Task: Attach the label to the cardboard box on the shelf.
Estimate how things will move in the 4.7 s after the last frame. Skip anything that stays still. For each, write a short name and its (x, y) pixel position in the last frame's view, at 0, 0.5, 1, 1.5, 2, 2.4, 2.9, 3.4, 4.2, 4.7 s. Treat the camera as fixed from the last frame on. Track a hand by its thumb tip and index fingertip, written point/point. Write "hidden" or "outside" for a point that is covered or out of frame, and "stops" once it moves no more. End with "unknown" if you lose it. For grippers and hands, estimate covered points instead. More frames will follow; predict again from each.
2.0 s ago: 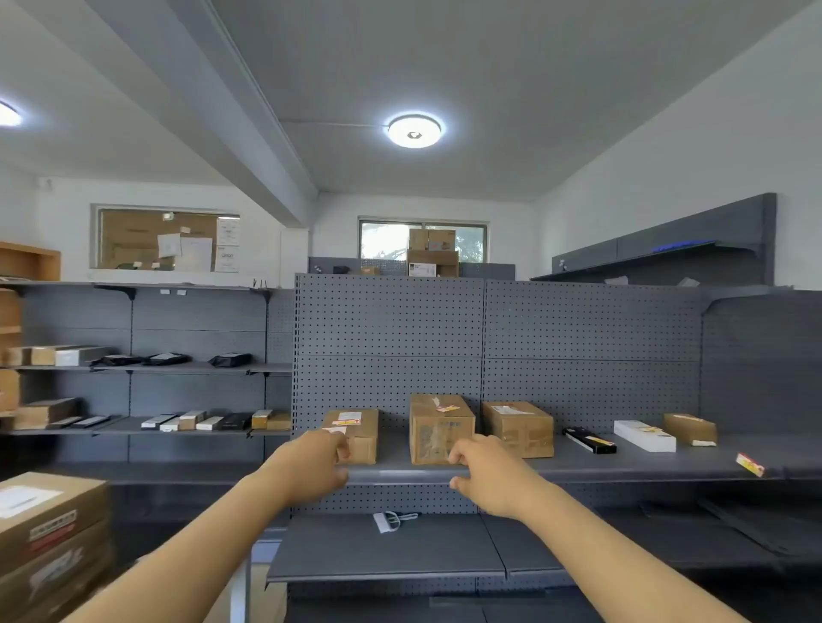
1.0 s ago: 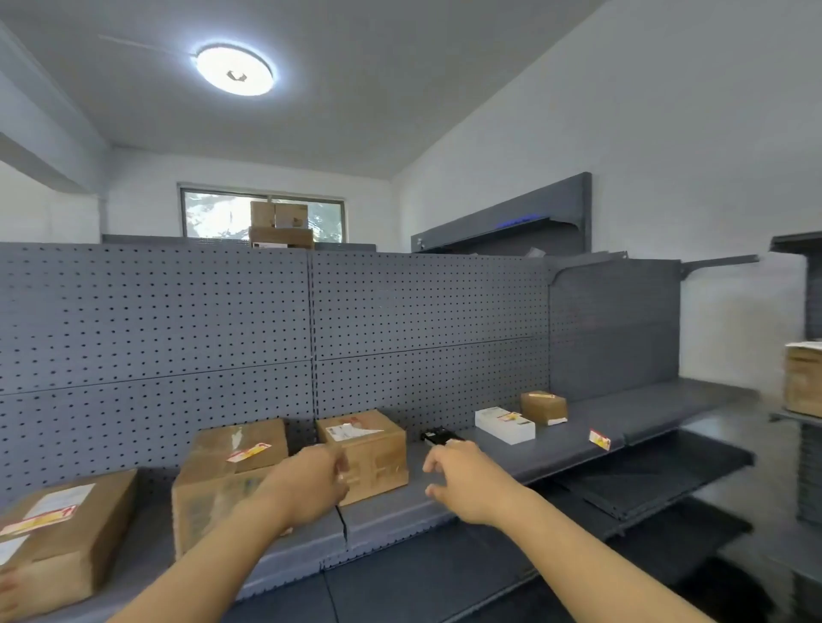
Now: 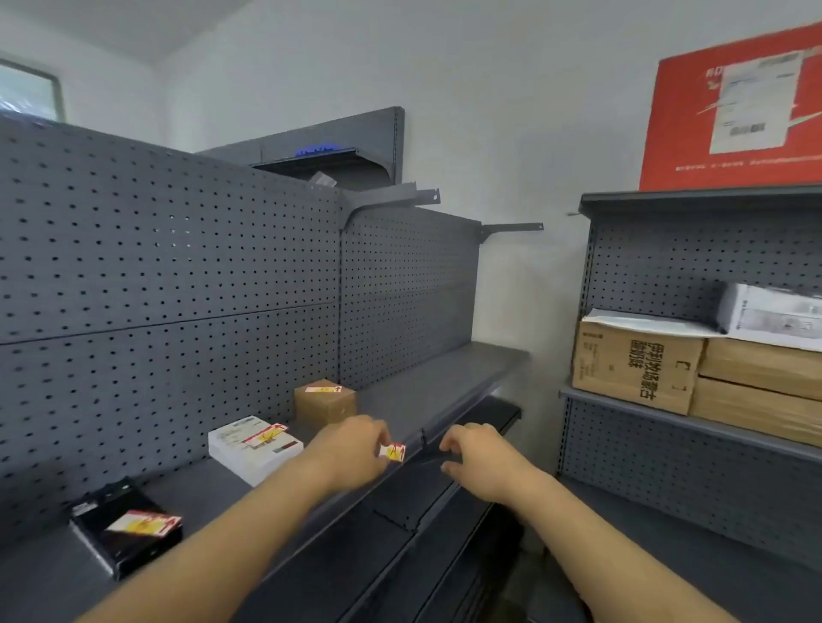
red and yellow label marked A: (393, 452) (393, 452) (393, 452) (387, 450) (286, 466) outside hidden hidden hidden hidden
left hand: (390, 453)/(391, 437) (386, 429)/(382, 419) (382, 426)/(376, 419) (354, 419)/(350, 424) (258, 441)/(257, 447) outside unknown
right hand: (441, 460)/(441, 441) (419, 434)/(422, 428) (401, 441)/(394, 435) (390, 438)/(385, 442) (290, 456)/(287, 461) outside unknown

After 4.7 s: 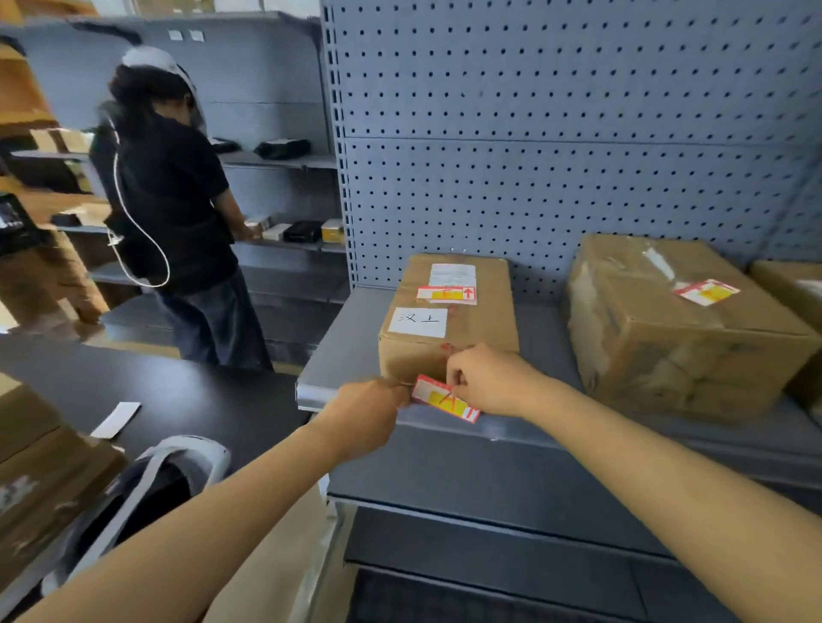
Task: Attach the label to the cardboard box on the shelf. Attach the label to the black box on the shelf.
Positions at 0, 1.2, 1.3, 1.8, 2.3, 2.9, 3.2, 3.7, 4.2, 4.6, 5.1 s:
red and yellow label marked A: (446, 399) (430, 399) stops
left hand: (385, 406)/(411, 395) (374, 399)/(400, 389) (392, 377)/(410, 373) (653, 431)/(639, 421) outside outside outside outside outside outside outside
right hand: (462, 384)/(456, 393) (451, 396)/(438, 383) (470, 395)/(452, 378) (742, 493)/(713, 474) outside outside outside outside outside outside outside

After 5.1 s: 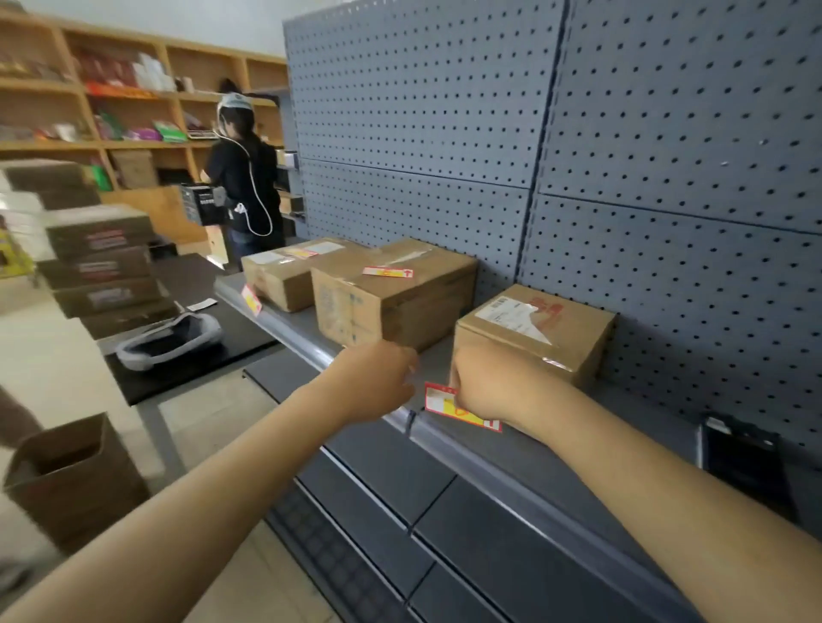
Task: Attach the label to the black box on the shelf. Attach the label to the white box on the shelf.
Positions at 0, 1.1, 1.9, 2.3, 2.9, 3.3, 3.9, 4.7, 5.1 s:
red and yellow label marked B: (461, 407) (261, 340) (339, 342) (339, 344) (336, 358) (332, 358) (328, 352) stops
left hand: (412, 381)/(415, 368) (204, 316)/(216, 312) (305, 346)/(320, 348) (306, 343)/(321, 347) (302, 344)/(322, 348) (311, 329)/(326, 332) (384, 377)/(393, 380) outside outside
right hand: (462, 384)/(461, 391) (254, 322)/(257, 323) (331, 333)/(328, 335) (332, 334)/(330, 336) (328, 342)/(333, 342) (335, 342)/(342, 338) (405, 414)/(411, 414) outside outside

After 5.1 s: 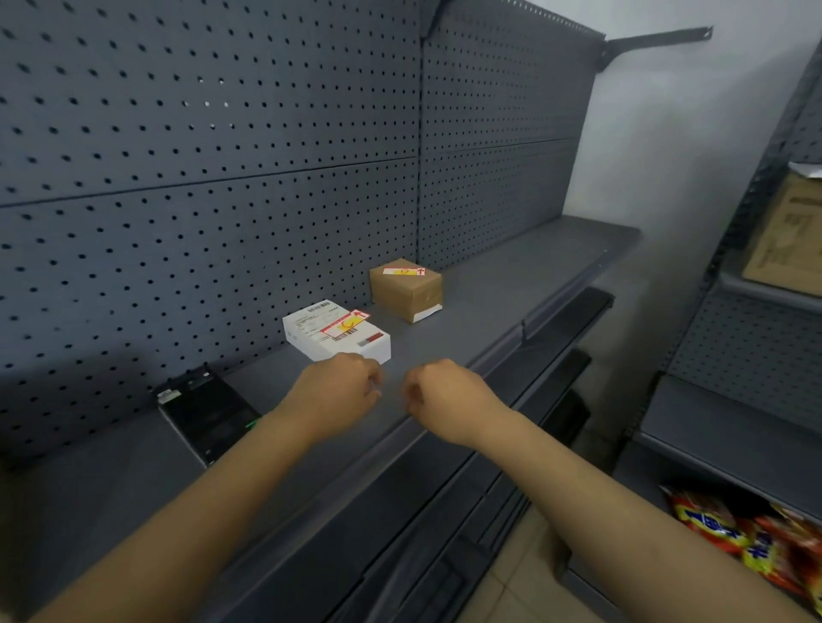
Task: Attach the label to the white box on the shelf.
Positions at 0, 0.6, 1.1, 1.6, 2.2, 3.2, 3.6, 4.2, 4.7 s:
red and yellow label marked C: (344, 324) (344, 324) (336, 323) (281, 331) outside outside outside outside outside
left hand: (378, 382)/(383, 375) (342, 325)/(342, 322) (313, 305)/(314, 305) (257, 323)/(257, 320) outside outside outside outside outside
right hand: (417, 396)/(412, 402) (380, 326)/(370, 328) (339, 316)/(339, 309) (300, 312)/(290, 317) outside outside outside outside outside

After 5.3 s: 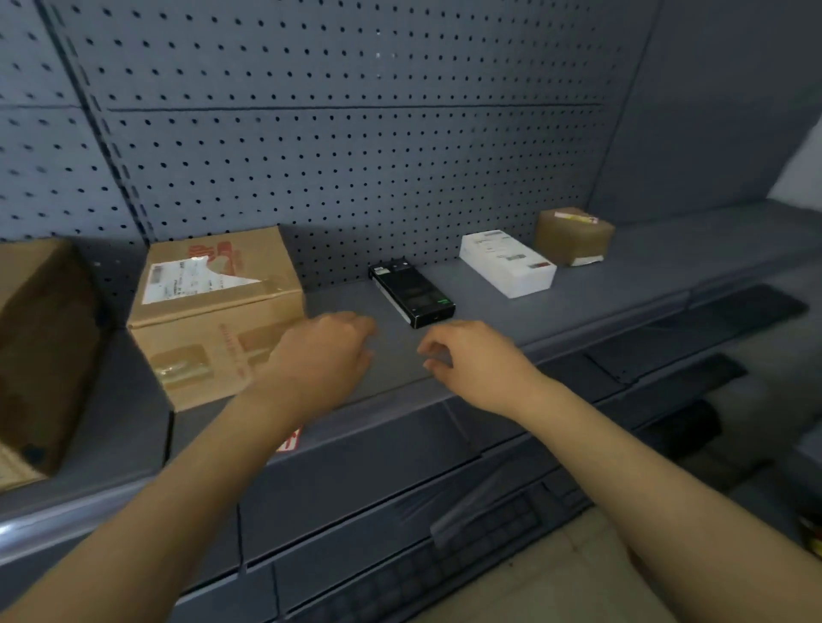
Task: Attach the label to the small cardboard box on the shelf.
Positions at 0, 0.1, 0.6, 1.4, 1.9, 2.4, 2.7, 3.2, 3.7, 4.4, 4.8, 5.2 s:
red and yellow label marked D: (575, 217) (575, 217) (575, 217) (572, 216) (557, 215) (515, 232) (500, 252) (482, 303) (481, 338) (500, 343) (500, 346) (497, 349)
left hand: (371, 340)/(373, 327) (428, 324)/(437, 309) (614, 278)/(612, 272) (570, 206)/(566, 209) (544, 204)/(541, 212) (497, 226)/(494, 231) (484, 251)/(479, 255) (449, 298)/(446, 299) (444, 331)/(438, 337) (459, 374)/(463, 360) (466, 374)/(471, 356) (463, 378)/(466, 365)
right hand: (427, 357)/(420, 348) (478, 345)/(469, 336) (649, 299)/(641, 298) (592, 212)/(586, 214) (576, 211)/(571, 203) (531, 218)/(518, 212) (513, 238)/(497, 234) (492, 290)/(476, 286) (492, 322)/(478, 325) (503, 331)/(496, 334) (502, 332)/(493, 336) (498, 333)/(488, 337)

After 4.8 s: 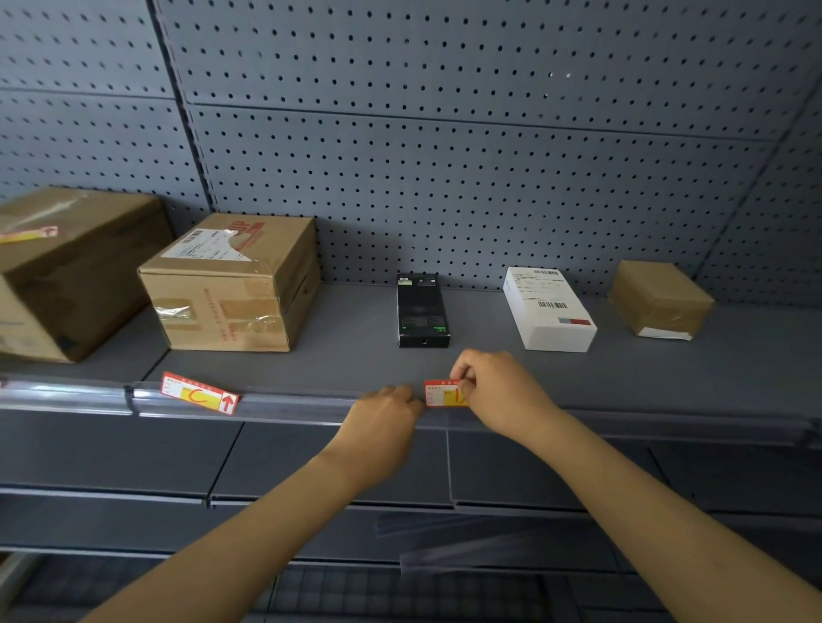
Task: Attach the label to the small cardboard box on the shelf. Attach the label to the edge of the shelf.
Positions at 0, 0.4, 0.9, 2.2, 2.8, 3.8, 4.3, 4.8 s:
red and yellow label marked D: (447, 393) (440, 395) (425, 409) (436, 403) stops
red and yellow label marked E: (27, 234) (27, 234) (27, 234) (27, 234) (27, 234) (18, 240) (32, 242) (49, 237)
left hand: (405, 410)/(427, 393) (401, 413)/(418, 401) (396, 416)/(416, 406) (47, 425)/(82, 414) outside outside outside outside
right hand: (463, 380)/(452, 381) (457, 379)/(445, 380) (437, 390)/(422, 393) (95, 400)/(102, 397) outside outside outside/(28, 237) (10, 225)/(16, 206)

